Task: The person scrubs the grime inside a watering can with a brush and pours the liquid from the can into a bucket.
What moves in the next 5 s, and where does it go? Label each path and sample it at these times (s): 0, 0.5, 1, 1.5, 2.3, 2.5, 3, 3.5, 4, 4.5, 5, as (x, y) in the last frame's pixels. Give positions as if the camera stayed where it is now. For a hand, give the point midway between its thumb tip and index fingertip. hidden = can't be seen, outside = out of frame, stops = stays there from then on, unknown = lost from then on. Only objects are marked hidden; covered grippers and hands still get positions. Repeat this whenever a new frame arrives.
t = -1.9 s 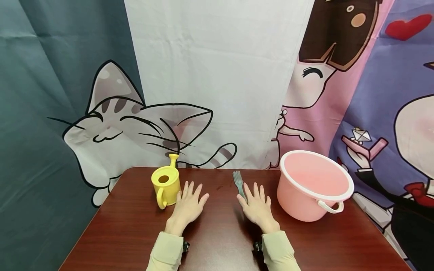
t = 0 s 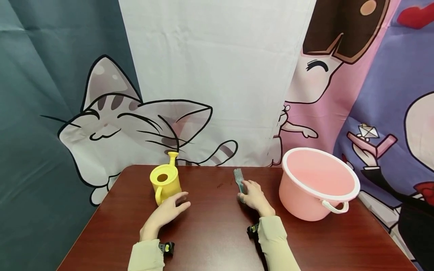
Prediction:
yellow watering can: (165, 184) (165, 184) (165, 184) (166, 184) (166, 185) (167, 186) (168, 185) (179, 183) (190, 183) (194, 182) (198, 183)
gray-green scrub brush: (241, 184) (240, 184) (241, 184) (243, 184) (242, 187) (243, 186) (247, 181) (242, 171) (232, 168) (220, 177) (215, 181)
left hand: (188, 200) (170, 205) (156, 200) (165, 197) (163, 196) (162, 197) (161, 196) (174, 196) (188, 196) (194, 198) (197, 201)
right hand: (240, 189) (238, 190) (240, 191) (247, 194) (250, 199) (249, 196) (255, 183) (255, 173) (247, 171) (233, 177) (223, 182)

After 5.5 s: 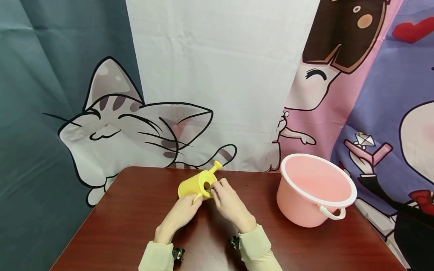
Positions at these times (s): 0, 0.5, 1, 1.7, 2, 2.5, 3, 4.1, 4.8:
right hand: (210, 192) (213, 193) (217, 192) (214, 194) (212, 194) (214, 193) (218, 191) (216, 196) (219, 193)

